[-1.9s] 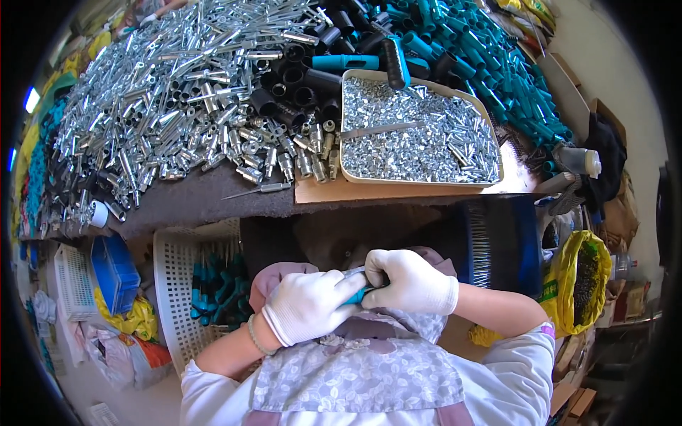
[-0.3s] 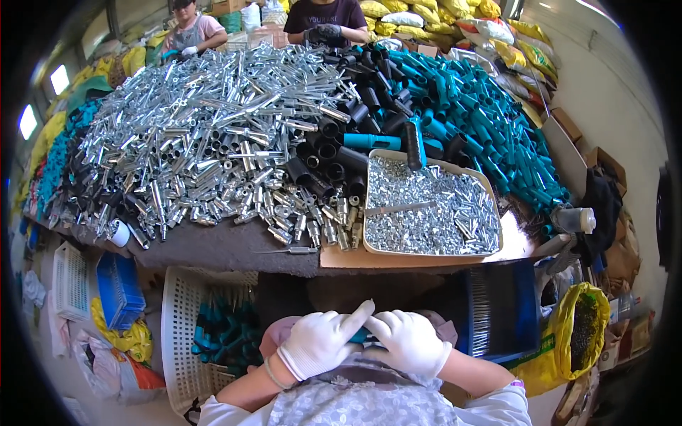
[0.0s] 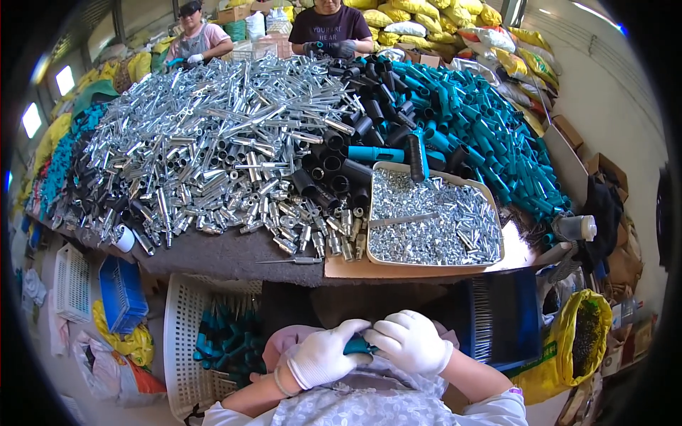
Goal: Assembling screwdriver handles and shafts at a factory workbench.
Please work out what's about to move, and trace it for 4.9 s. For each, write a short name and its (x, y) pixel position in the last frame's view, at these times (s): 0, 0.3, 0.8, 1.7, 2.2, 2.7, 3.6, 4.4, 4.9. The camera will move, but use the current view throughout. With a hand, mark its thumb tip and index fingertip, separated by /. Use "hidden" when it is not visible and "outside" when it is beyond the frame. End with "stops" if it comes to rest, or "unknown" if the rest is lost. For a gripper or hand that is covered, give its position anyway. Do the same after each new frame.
teal barrel with metal shaft: (357, 345) (379, 336) (381, 336) (368, 303) (362, 312) (348, 313) (361, 354) (382, 336) (375, 332)
black grip sleeve: hidden hidden hidden hidden hidden (461, 159) (373, 329) (405, 330) (399, 325)
left hand: (365, 358)/(363, 322) (369, 351)/(374, 326) (374, 351)/(376, 327) (358, 327)/(360, 303) (345, 327)/(358, 311) (330, 326)/(352, 312) (361, 342)/(365, 342) (396, 347)/(404, 316) (391, 342)/(397, 314)
right hand: (379, 351)/(367, 334) (428, 255)/(433, 249) (428, 241)/(434, 238) (367, 323)/(376, 316) (356, 322)/(364, 295) (459, 153)/(470, 145) (374, 338)/(381, 305) (464, 272)/(462, 263) (495, 204)/(496, 206)

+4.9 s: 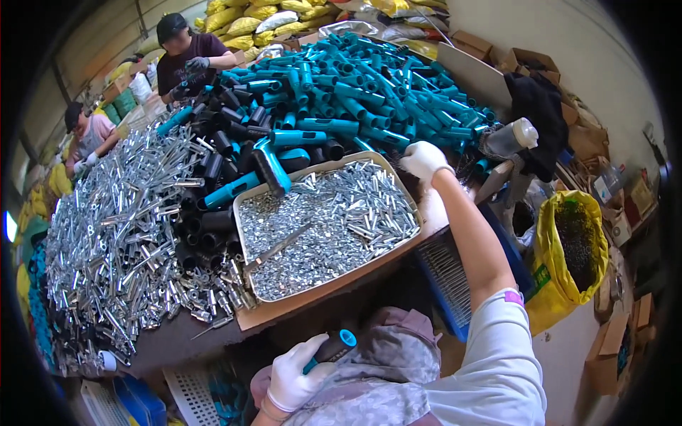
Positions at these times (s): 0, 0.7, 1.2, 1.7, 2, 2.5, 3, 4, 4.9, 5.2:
teal barrel with metal shaft: (311, 364) (285, 363) (287, 367) (278, 365) (266, 362) (245, 361) (249, 384) (281, 415) (273, 393) (234, 367)
black grip sleeve: (334, 347) (302, 346) (305, 349) (296, 347) (284, 344) (257, 340) (267, 366) (310, 402) (301, 389) (284, 371)
teal and black pistol handle: (271, 166) (271, 166) (271, 166) (271, 166) (271, 166) (276, 152) (336, 330) (340, 339) (337, 379) (342, 375)
dark coil spring: hidden hidden hidden hidden (289, 327) (268, 311) (283, 341) hidden hidden hidden
left hand: (335, 365)/(325, 339) (312, 365)/(296, 335) (315, 369)/(297, 338) (303, 368)/(288, 335) (293, 367)/(280, 332) (254, 368)/(257, 331) (269, 394)/(256, 351) (293, 412)/(308, 396) (290, 402)/(294, 376) (259, 373)/(262, 353)
right hand: (404, 159)/(408, 159) (358, 148)/(362, 146) (368, 177)/(373, 171) (348, 173)/(352, 168) (286, 334)/(292, 321) (275, 177)/(280, 133) (317, 339)/(311, 304) (351, 392)/(318, 403) (342, 385)/(311, 377) (328, 387)/(299, 354)

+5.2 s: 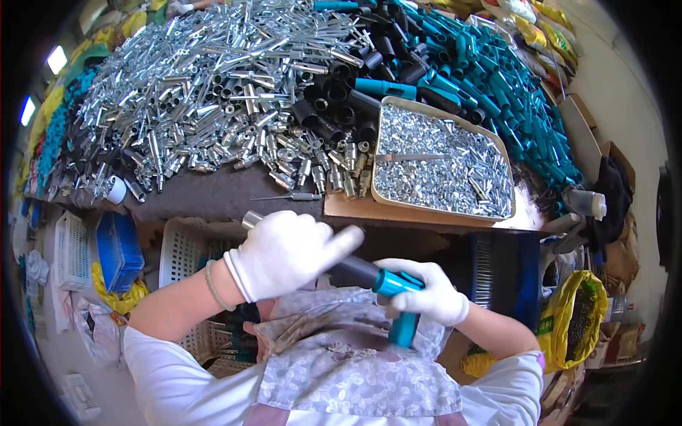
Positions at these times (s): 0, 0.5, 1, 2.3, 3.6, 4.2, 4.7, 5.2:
teal barrel with metal shaft: (298, 247) hidden hidden (354, 270) (379, 287) stops
black grip sleeve: (354, 273) (308, 260) (295, 276) hidden hidden hidden hidden hidden
teal and black pistol handle: (405, 300) (377, 244) (350, 269) (377, 312) (440, 292) (445, 291) (449, 288) (453, 288)
silver metal nozzle tip: hidden hidden hidden (206, 168) (327, 262) (335, 268) (335, 275) (328, 271)
left hand: (323, 264)/(342, 244) (319, 285)/(313, 270) (314, 284)/(309, 271) (209, 177)/(212, 168) (340, 271)/(332, 252) (323, 288)/(334, 274) (328, 291)/(340, 275) (326, 282)/(337, 268)
right hand: (391, 306)/(376, 262) (425, 275)/(403, 254) (395, 299)/(372, 277) (345, 284)/(342, 275) (360, 298)/(360, 271) (363, 298)/(363, 271) stops

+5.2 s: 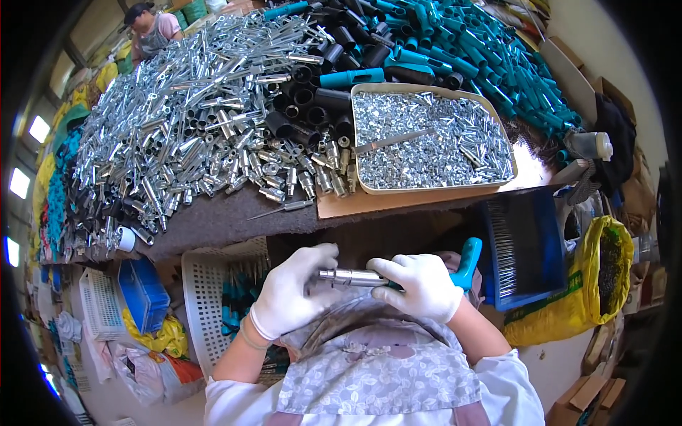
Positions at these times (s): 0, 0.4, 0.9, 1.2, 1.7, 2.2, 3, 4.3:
teal barrel with metal shaft: (393, 283) (395, 283) (405, 265) (364, 277) (370, 281) (372, 273) (377, 253) hidden
black grip sleeve: hidden hidden (369, 286) (352, 285) (359, 274) (361, 270) (364, 263) hidden
teal and black pistol handle: (467, 266) (459, 265) (323, 315) hidden hidden hidden hidden hidden
silver metal nozzle tip: (334, 275) (342, 276) (437, 242) hidden hidden hidden hidden hidden
left hand: (333, 286)/(341, 270) (344, 290)/(344, 268) (332, 315)/(334, 288) (362, 293)/(361, 266) (366, 284)/(359, 265) (381, 278)/(369, 270) (359, 276)/(358, 255) (266, 284)/(266, 285)
right hand: (376, 295)/(374, 266) (378, 298)/(377, 272) (450, 210)/(438, 235) (374, 246)/(370, 247) (364, 268)/(361, 266) (365, 245)/(363, 244) (397, 232)/(387, 231) (397, 161)/(387, 163)

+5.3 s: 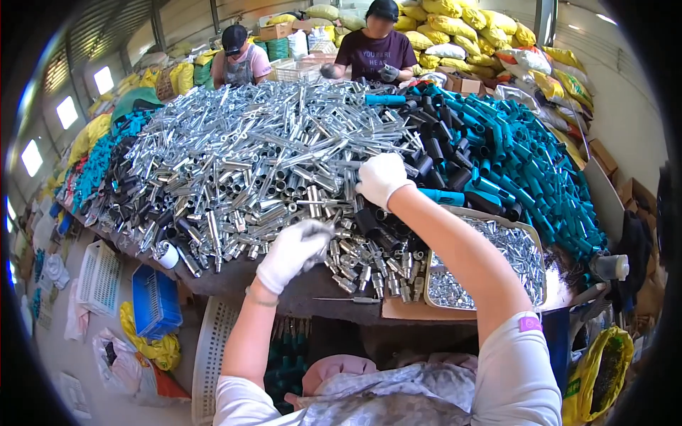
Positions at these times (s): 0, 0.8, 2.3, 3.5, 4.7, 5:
slotted steel tube: (323, 229) (357, 357) (400, 357) (431, 379) (430, 359) (390, 355)
short steel cylinder: (358, 183) (385, 360) hidden hidden (486, 367) (427, 376)
wide steel coil spring: hidden hidden hidden hidden (449, 348) (413, 334)
thin steel rod: hidden hidden hidden (512, 332) (449, 366) (402, 373)
left hand: (334, 230)/(336, 229) (380, 368)/(375, 351) (378, 349)/(378, 319) (428, 390)/(435, 375) (425, 376)/(426, 355) (391, 371)/(392, 345)
right hand: (367, 178)/(371, 179) (387, 368)/(385, 351) (508, 288)/(507, 278) (509, 340)/(509, 336) (478, 368)/(483, 361) (420, 378)/(413, 366)

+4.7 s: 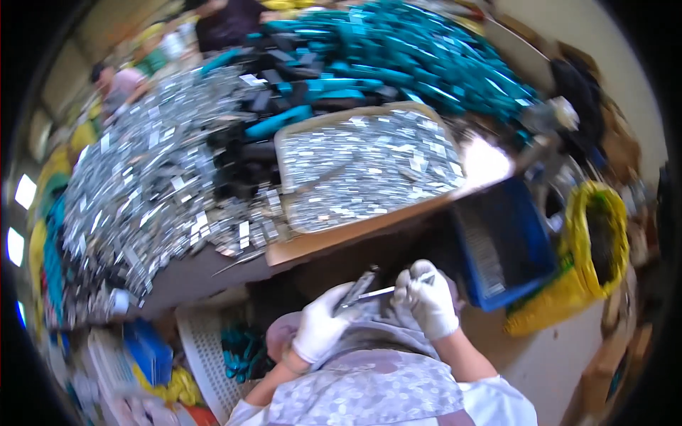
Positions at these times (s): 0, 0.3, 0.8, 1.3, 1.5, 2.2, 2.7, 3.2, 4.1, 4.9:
slotted steel tube: (356, 291) (293, 304) (278, 307) (304, 318) (311, 327) (327, 327) (328, 325) (327, 320) (323, 318) (336, 312)
short steel cylinder: (425, 278) (353, 312) (341, 320) (376, 296) (413, 278) (380, 296) (369, 307) (365, 296) hidden hidden
wide steel coil spring: (372, 271) (305, 274) (287, 277) (324, 293) (335, 307) (354, 311) (351, 314) (350, 307) (350, 297) (363, 297)
thin steel rod: (378, 292) (325, 317) (310, 323) (351, 304) (373, 292) (365, 305) hidden hidden hidden hidden
left hand: (358, 310)/(351, 287) (303, 320)/(292, 293) (283, 322)/(277, 298) (307, 331)/(295, 308) (316, 340)/(306, 320) (327, 339)/(322, 322) (329, 338)/(325, 320) (331, 333)/(327, 316) (326, 327)/(321, 313) (338, 325)/(332, 310)
right hand: (415, 284)/(419, 273) (343, 317)/(336, 305) (335, 330)/(328, 316) (371, 304)/(370, 298) (402, 286)/(400, 282) (371, 308)/(370, 301) (354, 327)/(359, 305) (370, 309)/(368, 286) (395, 258)/(388, 243) (460, 99)/(462, 91)

